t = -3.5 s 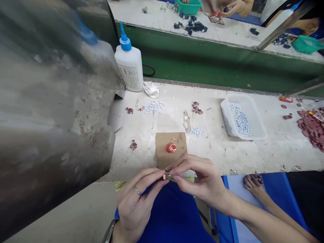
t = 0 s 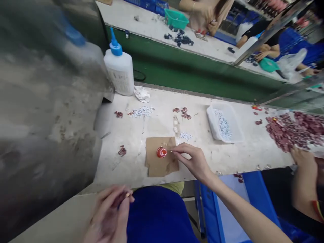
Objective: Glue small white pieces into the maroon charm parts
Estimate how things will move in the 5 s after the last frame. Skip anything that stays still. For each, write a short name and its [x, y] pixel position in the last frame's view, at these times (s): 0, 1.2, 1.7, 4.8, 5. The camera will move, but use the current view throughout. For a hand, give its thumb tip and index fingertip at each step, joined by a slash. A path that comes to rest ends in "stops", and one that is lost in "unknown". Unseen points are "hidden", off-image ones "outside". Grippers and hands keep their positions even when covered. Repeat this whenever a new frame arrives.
maroon charm part: [127, 195] [158, 175] [158, 176] [170, 103] [170, 103]
small white piece: [171, 151] [163, 174] hidden hidden hidden
left hand: [126, 200]/[125, 190] [155, 181]/[160, 175] [155, 181]/[160, 176] unknown
right hand: [175, 151]/[171, 152] [167, 177]/[163, 177] [167, 180]/[159, 178] [173, 154]/[173, 154] [174, 154]/[175, 153]

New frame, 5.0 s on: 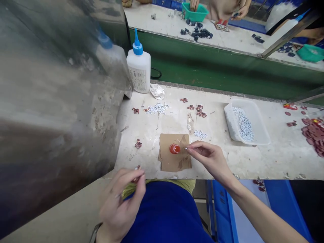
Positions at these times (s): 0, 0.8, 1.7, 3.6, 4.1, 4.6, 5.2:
maroon charm part: [137, 173] [171, 173] [172, 171] [197, 98] stops
small white piece: [186, 149] [179, 170] hidden hidden hidden hidden hidden
small white piece: hidden hidden hidden hidden [197, 141] [195, 145] [179, 149]
left hand: [144, 181]/[140, 174] [167, 174]/[174, 166] [168, 174]/[175, 164] unknown
right hand: [187, 150]/[188, 149] [183, 174]/[182, 176] [181, 175]/[173, 174] [200, 136]/[197, 136] [202, 144]/[197, 144] [198, 145]/[196, 147] [184, 150]/[179, 151]

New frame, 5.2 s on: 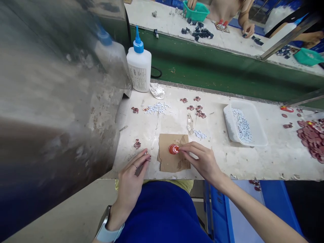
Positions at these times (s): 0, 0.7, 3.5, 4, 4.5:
maroon charm part: [148, 157] [161, 167] [191, 99] stops
small white piece: [178, 150] [182, 156] hidden hidden hidden
small white piece: hidden hidden [203, 138] [203, 144] [192, 144]
left hand: [148, 163]/[150, 155] [164, 169]/[165, 166] unknown
right hand: [184, 151]/[179, 152] [184, 158]/[183, 157] [206, 141]/[202, 140] [206, 146]/[202, 145] [194, 146]/[194, 146]

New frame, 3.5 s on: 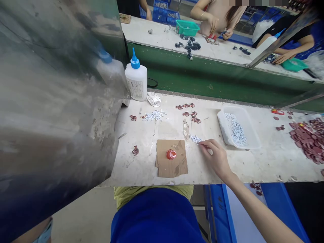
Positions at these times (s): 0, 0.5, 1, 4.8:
maroon charm part: hidden hidden [144, 188] [202, 121]
small white piece: [198, 143] [199, 149] [188, 149] hidden
right hand: [201, 146]/[198, 145] [202, 151]/[199, 150] [190, 151]/[190, 151] [188, 134]/[187, 137]

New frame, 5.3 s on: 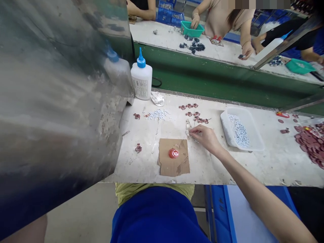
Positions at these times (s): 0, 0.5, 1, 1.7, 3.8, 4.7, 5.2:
maroon charm part: hidden hidden [153, 170] [169, 170] [182, 102] stops
small white piece: [189, 131] [184, 146] [177, 153] [173, 167] hidden hidden hidden
small white piece: hidden hidden hidden hidden [194, 135] [181, 152] [178, 153]
right hand: [190, 132]/[190, 133] [186, 147]/[184, 147] [182, 155]/[177, 155] [175, 170]/[174, 170] [196, 135]/[194, 135] [184, 154]/[182, 154] [183, 155]/[178, 155]

